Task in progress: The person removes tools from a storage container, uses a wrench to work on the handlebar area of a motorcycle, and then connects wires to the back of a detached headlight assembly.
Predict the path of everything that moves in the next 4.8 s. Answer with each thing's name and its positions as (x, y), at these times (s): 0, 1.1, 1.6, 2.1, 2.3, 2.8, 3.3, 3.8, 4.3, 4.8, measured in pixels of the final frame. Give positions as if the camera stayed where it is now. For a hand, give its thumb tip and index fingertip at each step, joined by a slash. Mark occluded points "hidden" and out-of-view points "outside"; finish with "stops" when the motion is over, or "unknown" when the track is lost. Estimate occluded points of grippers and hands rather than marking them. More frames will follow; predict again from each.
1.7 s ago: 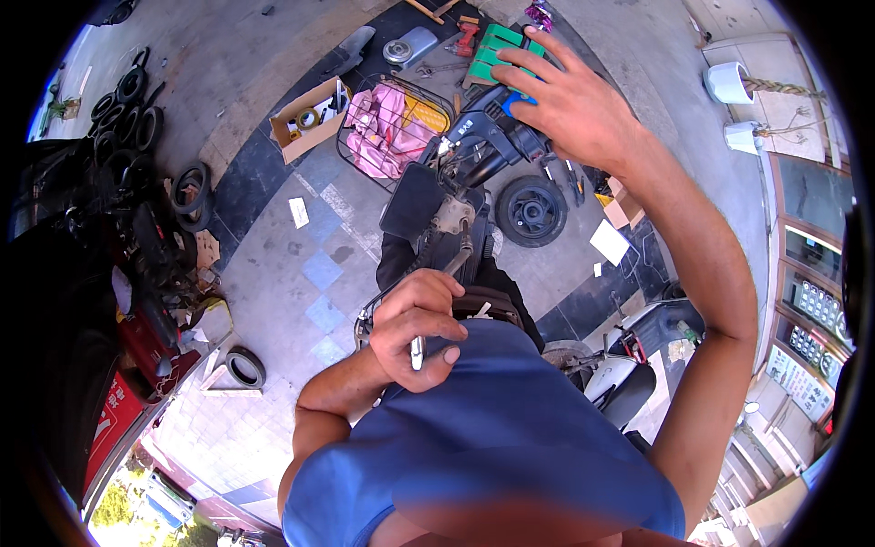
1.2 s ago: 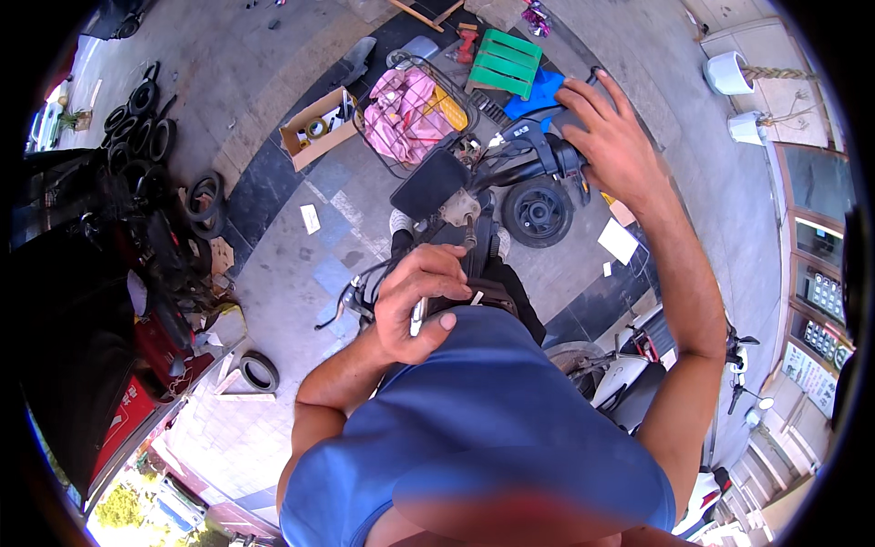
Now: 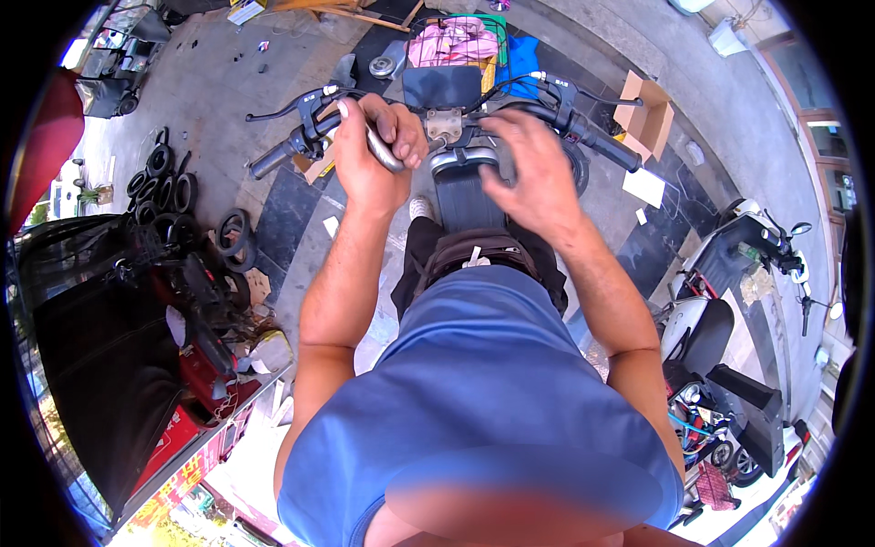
silver L-shaped socket wrench: (384, 148) (417, 160) (456, 154) (422, 149) (431, 165) (411, 130) (437, 125) (396, 128) (444, 113) (438, 155)
left hand: (333, 103)/(384, 137) (385, 151)/(400, 131) (457, 138)/(462, 135) (382, 100)/(435, 123) (390, 98)/(432, 92) (410, 77)/(435, 69) (428, 78)/(453, 76) (437, 85)/(448, 82) (443, 97)/(454, 86) (299, 126)/(292, 119)
right hand: (493, 169)/(492, 123) (435, 149)/(435, 127) (436, 143)/(433, 115) (448, 156)/(405, 97) (432, 182)/(411, 138) (406, 171)/(409, 127) (448, 133)/(411, 99) (395, 157)/(384, 121) (417, 128)/(422, 107) (447, 154)/(427, 135)

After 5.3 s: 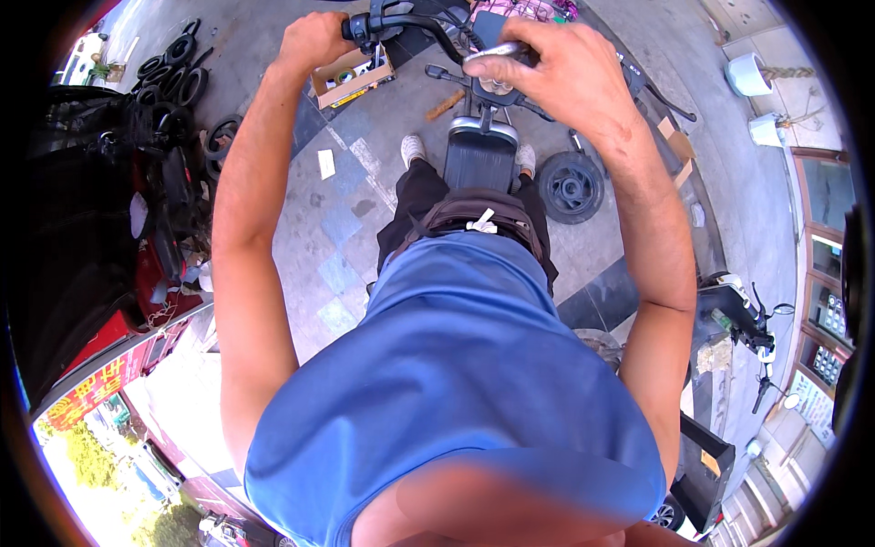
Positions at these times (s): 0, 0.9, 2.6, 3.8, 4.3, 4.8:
silver L-shaped socket wrench: (498, 55) (535, 57) (501, 72) (508, 64) (516, 65) (483, 95)
right hand: (486, 67)/(512, 45) (611, 43)/(580, 40) (502, 52)/(510, 39) (528, 50)/(516, 20) (504, 83)/(507, 71) (457, 109)/(463, 68)

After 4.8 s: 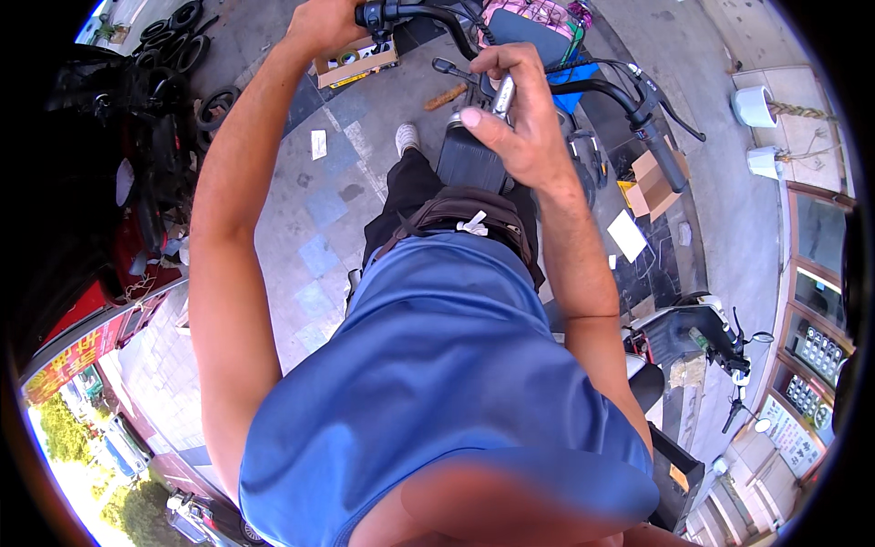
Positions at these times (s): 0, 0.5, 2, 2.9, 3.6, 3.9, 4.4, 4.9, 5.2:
silver L-shaped socket wrench: (503, 97) (516, 56) (506, 79) (525, 67) (527, 65) (527, 66) (528, 63) (536, 64) (547, 55)
black scooter handlebar with display: (507, 82) (505, 74) (488, 84) (504, 79) stops
left hand: (357, 26)/(351, 16) (363, 34)/(364, 16) (326, 53)/(332, 27) (363, 29)/(356, 16) (367, 37)/(364, 18) (363, 45)/(360, 27) (366, 41)/(363, 21) (367, 46)/(363, 26) (364, 41)/(354, 33)
right hand: (475, 108)/(486, 67) (489, 82)/(501, 37) (432, 108)/(411, 92) (489, 27)/(491, 15) outside outside outside (530, 54)/(554, 26) (560, 59)/(580, 50)

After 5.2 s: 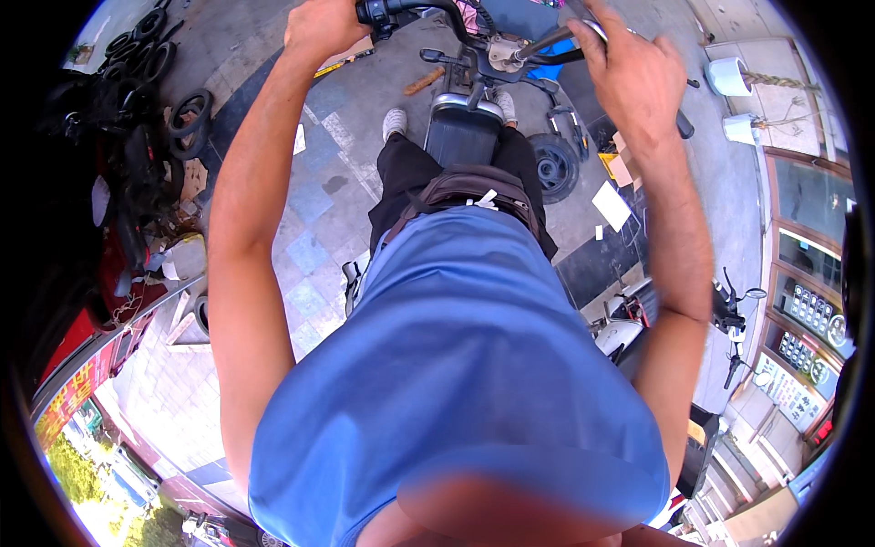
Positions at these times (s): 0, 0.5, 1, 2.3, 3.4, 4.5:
silver L-shaped socket wrench: (563, 34) (564, 48) (565, 90) (555, 31) (574, 41) (571, 18)
black scooter handlebar with display: (505, 55) (503, 57) (496, 57) (486, 51) (499, 63) (494, 64)
left hand: (364, 20)/(351, 13) (362, 30)/(353, 12) (354, 41)/(346, 19) (350, 27)/(348, 4) (342, 56)/(336, 28) (335, 61)/(330, 34)
right hand: (577, 38)/(594, 31) (551, 18)/(552, 41) (570, 141)/(532, 84) (519, 7)/(502, 15) outside/(600, 8) outside

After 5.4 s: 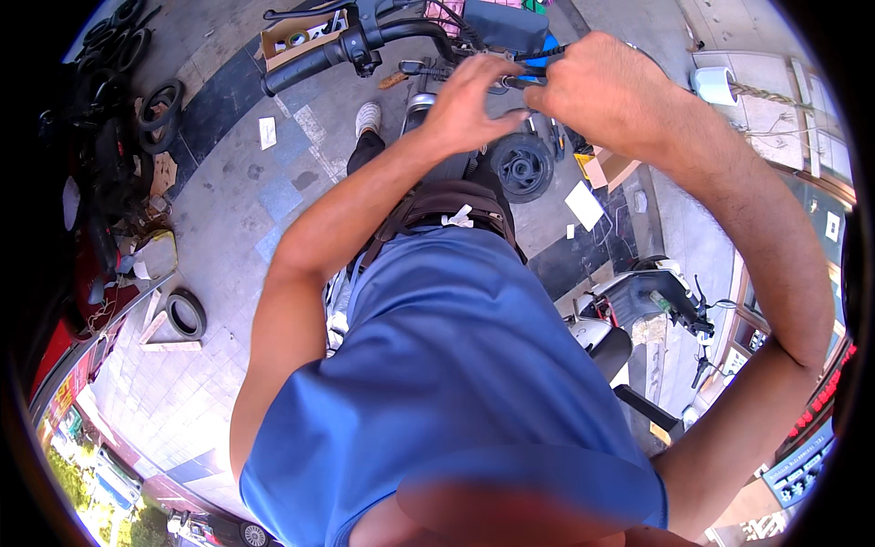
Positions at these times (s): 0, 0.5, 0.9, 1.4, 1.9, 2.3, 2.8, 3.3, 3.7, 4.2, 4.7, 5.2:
silver L-shaped socket wrench: (521, 82) (548, 82) (543, 86) (606, 132) (709, 163) (491, 169) (489, 192) (527, 108) (524, 98) (514, 89) (520, 85) (519, 180)
left hand: (515, 105)/(516, 78) (557, 88)/(554, 78) (466, 48)/(453, 15) (548, 128)/(551, 103) (346, 130)/(327, 128) (482, 215)/(466, 182) (470, 191)/(476, 169) (479, 113)/(467, 78) (498, 108)/(484, 78) (494, 93)/(490, 76) (552, 144)/(583, 180) (510, 152)/(531, 200)
right hand: (574, 99)/(550, 90) (583, 90)/(565, 73) (576, 92)/(568, 86) (635, 155)/(632, 131) (693, 254)/(672, 205) (503, 188)/(521, 170) (488, 212)/(517, 200) (521, 118)/(532, 106) (525, 106)/(533, 91) (513, 96)/(524, 84) (505, 91)/(508, 69) (506, 79)/(511, 76)

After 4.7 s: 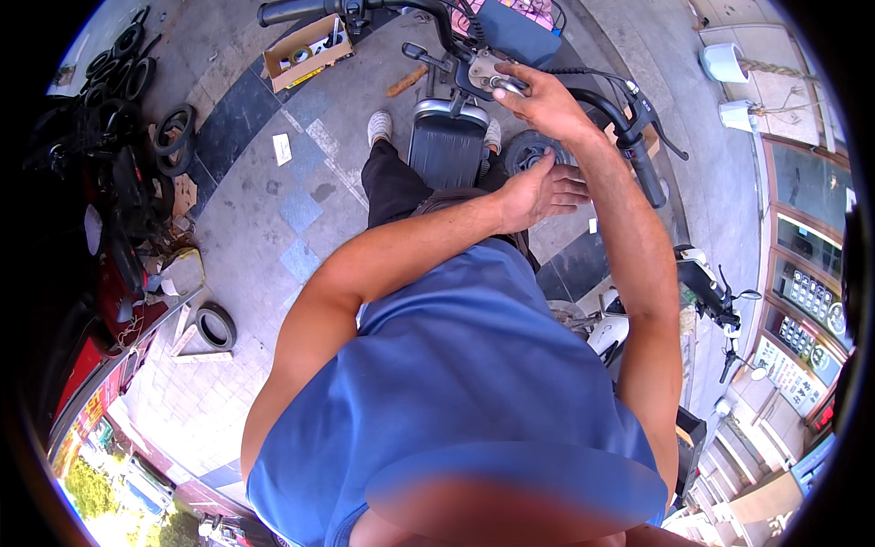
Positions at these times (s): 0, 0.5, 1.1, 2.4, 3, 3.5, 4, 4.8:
silver L-shaped socket wrench: (510, 85) (518, 183) (450, 122) (530, 101) (512, 85) (520, 88) (529, 101) (514, 126)
black scooter handlebar with display: (488, 71) (488, 71) (488, 71) (488, 71) (476, 67) (504, 75) (502, 82) (500, 88)
left hand: (549, 143)/(587, 177) (507, 155)/(533, 203) (434, 148)/(410, 152) (331, 5)/outside (297, 112)/(279, 128) (331, 1)/outside (353, 48)/(328, 35) (329, 57)/(326, 46)
right hand: (493, 93)/(497, 69) (492, 82)/(500, 77) (472, 104)/(481, 75) (520, 99)/(523, 88) (505, 91)/(511, 77) (509, 90)/(521, 81) (513, 103)/(528, 95) (506, 120)/(521, 121)

